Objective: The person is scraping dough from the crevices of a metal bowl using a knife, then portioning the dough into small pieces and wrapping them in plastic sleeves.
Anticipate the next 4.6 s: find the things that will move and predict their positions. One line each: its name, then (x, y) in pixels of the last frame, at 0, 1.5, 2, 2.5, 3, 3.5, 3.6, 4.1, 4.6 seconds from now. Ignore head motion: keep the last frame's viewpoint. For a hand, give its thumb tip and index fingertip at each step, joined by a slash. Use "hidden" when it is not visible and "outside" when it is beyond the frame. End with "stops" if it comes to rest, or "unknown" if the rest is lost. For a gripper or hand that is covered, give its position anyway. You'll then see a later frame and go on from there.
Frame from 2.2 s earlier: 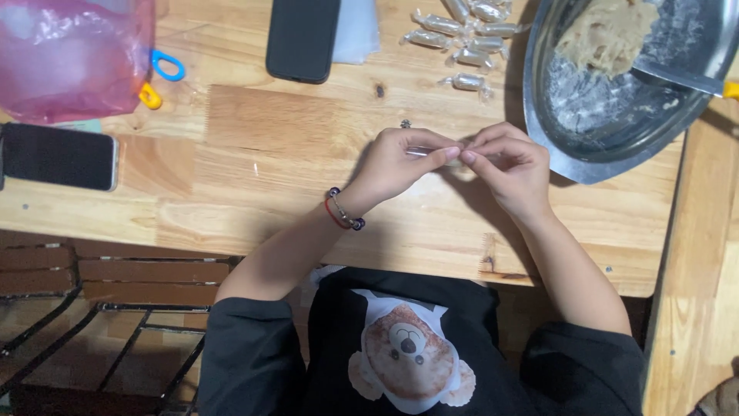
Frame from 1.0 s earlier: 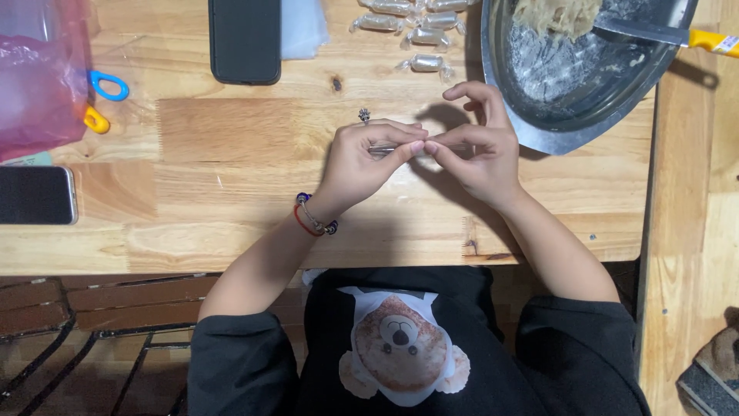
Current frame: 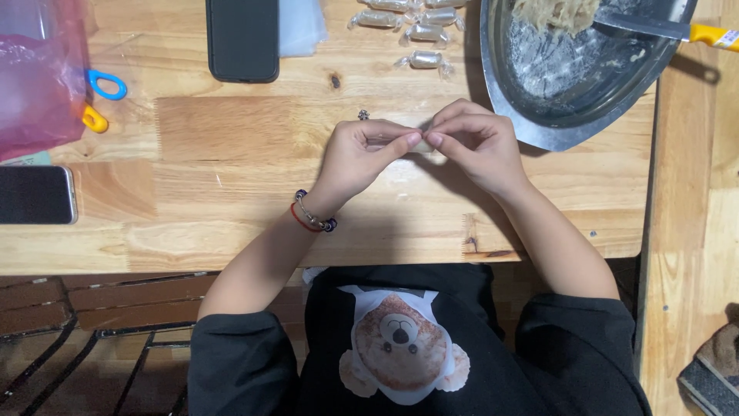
small dough roll in clear wrapper: (423, 146) (421, 148) (425, 156) (429, 147) (421, 148) (419, 133) (417, 134) (408, 140) (416, 143)
left hand: (416, 141)/(420, 132) (418, 142)/(419, 134) (423, 153)/(425, 148) (416, 138)/(421, 135) (419, 147)/(421, 138) (408, 127)/(408, 121) (409, 124)/(410, 116) (405, 123)/(416, 120) (409, 131)/(422, 124)
right hand: (427, 137)/(428, 135) (424, 142)/(428, 137) (420, 146)/(427, 149) (443, 118)/(429, 129) (419, 146)/(424, 144) (440, 120)/(423, 109) (433, 124)/(424, 122) (415, 158)/(419, 136) (418, 147)/(421, 134)

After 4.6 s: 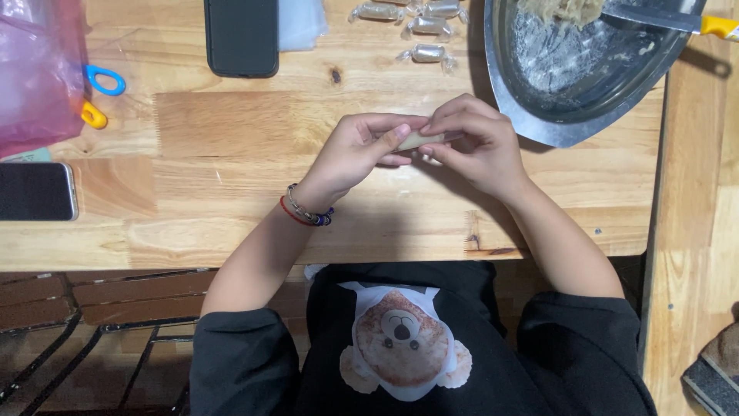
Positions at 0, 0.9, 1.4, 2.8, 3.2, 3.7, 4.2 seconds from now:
left hand: (410, 127)/(424, 119) (417, 135)/(426, 121) (415, 131)/(423, 121) (412, 126)/(421, 118) (418, 128)/(424, 116) (421, 138)/(425, 119) (422, 150)/(426, 130)
right hand: (420, 143)/(423, 130) (423, 139)/(433, 127) (429, 133)/(450, 135) (422, 139)/(430, 126) (427, 132)/(436, 121) (431, 131)/(434, 121) (423, 157)/(435, 141)

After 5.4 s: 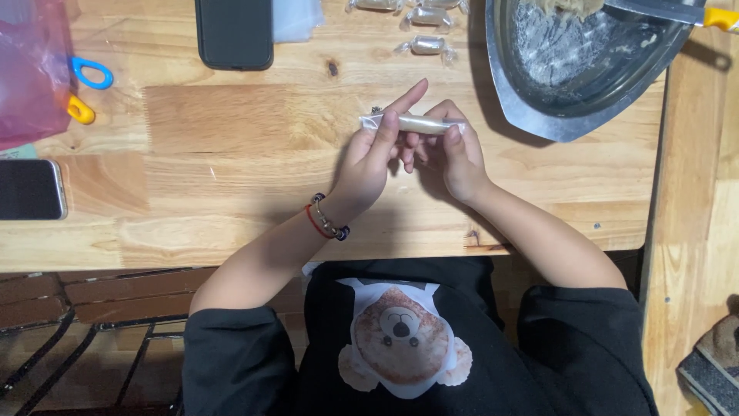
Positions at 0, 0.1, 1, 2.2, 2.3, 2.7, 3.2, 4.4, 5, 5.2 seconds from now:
small dough roll in clear wrapper: (416, 124) (420, 126) (424, 133) (428, 137) (421, 131) (424, 133) (426, 131) (424, 123) (430, 136) (430, 141)
left hand: (390, 115)/(419, 85) (395, 119)/(421, 90) (385, 129)/(403, 151) (391, 128)/(399, 157) (384, 123)/(395, 154) (388, 124)/(396, 154) (393, 120)/(401, 150) (387, 116)/(400, 148) (397, 131)/(403, 152) (399, 134)/(404, 155)
right hand: (457, 122)/(417, 130) (461, 117)/(425, 132) (474, 123)/(450, 148) (473, 127)/(453, 147) (488, 136)/(444, 145) (470, 128)/(450, 143) (464, 118)/(445, 149) (465, 108)/(450, 149) (468, 126)/(454, 157) (468, 131)/(456, 160)

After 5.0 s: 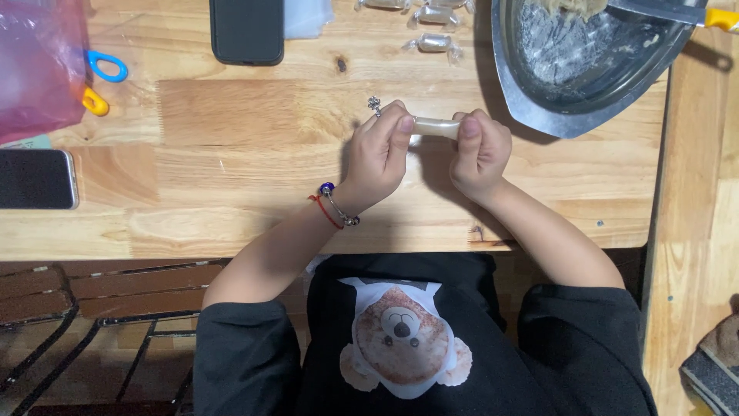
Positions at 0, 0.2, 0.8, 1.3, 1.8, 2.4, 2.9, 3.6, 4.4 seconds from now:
small dough roll in clear wrapper: (435, 127) (436, 132) (436, 130) (438, 167) (455, 144) (437, 141) (442, 181) (427, 131) (420, 124)
left hand: (404, 120)/(409, 142) (406, 123)/(410, 145) (412, 120)/(412, 130) (427, 231)/(424, 116) (440, 145)/(448, 113) (449, 152)/(438, 138) (441, 196)/(443, 175) (436, 143)/(419, 132) (434, 134)/(432, 113)
right hand: (473, 118)/(459, 150) (473, 123)/(460, 153) (463, 143)/(460, 151) (434, 207)/(446, 194) (483, 155)/(464, 166) (458, 143)/(467, 141) (470, 202)/(448, 194) (452, 121)/(454, 112) (432, 123)/(436, 114)

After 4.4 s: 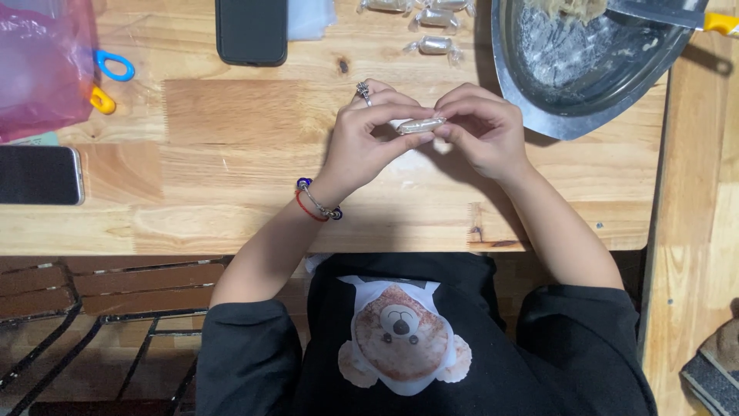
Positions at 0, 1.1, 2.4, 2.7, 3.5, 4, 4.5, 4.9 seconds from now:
small dough roll in clear wrapper: (420, 126) (263, 19) (317, 60) (331, 61) (248, 35) (226, 30) (218, 11) outside
clear plastic wrapping sheet: hidden hidden (375, 43) (355, 66) (365, 59) outside outside outside
left hand: (433, 136)/(432, 115) (272, 12)/(265, 15) (322, 70)/(325, 51) (344, 69)/(337, 53) (250, 31)/(244, 31) (237, 28)/(229, 28) (224, 7)/(223, 3) outside
right hand: (432, 125)/(436, 116) (329, 10)/outside (422, 50)/(415, 41) (386, 76)/(383, 61) (368, 26)/(372, 31) outside outside outside

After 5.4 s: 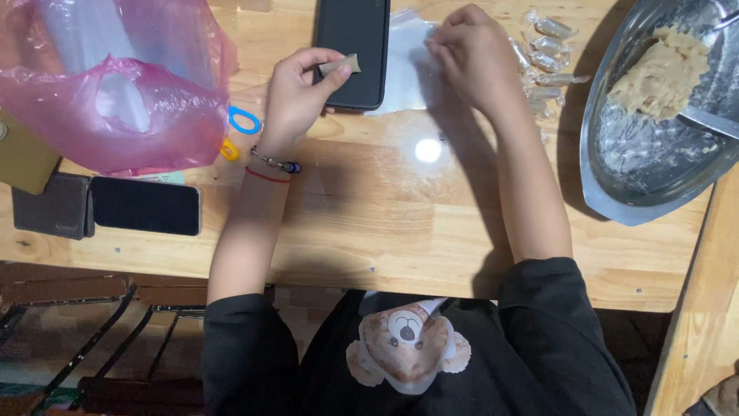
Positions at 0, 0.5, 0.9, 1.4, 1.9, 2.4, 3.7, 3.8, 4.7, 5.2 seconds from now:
small dough roll in clear wrapper: (339, 66) (382, 120) (434, 174) (465, 187) (499, 200) (507, 190) (498, 181) stops
clear plastic wrapping sheet: (418, 49) (486, 156) (493, 171) (496, 178) (503, 189) (509, 181) (503, 183) (504, 186) (494, 189) (495, 189)
left hand: (348, 67)/(345, 60) (392, 125)/(389, 115) (448, 175)/(440, 162) (478, 196)/(468, 182) (508, 213)/(505, 198) (511, 204)/(512, 189) (499, 193)/(495, 178) (502, 193)/(498, 178) (510, 195)/(507, 175) (510, 194)/(508, 176)
right hand: (431, 42)/(431, 43) (515, 150)/(505, 153) (513, 138)/(496, 138) (511, 158)/(499, 159) (529, 168)/(510, 163) (534, 171)/(512, 155) (521, 171)/(507, 158) (511, 176)/(504, 156) (501, 185)/(504, 167) (501, 189)/(504, 168)

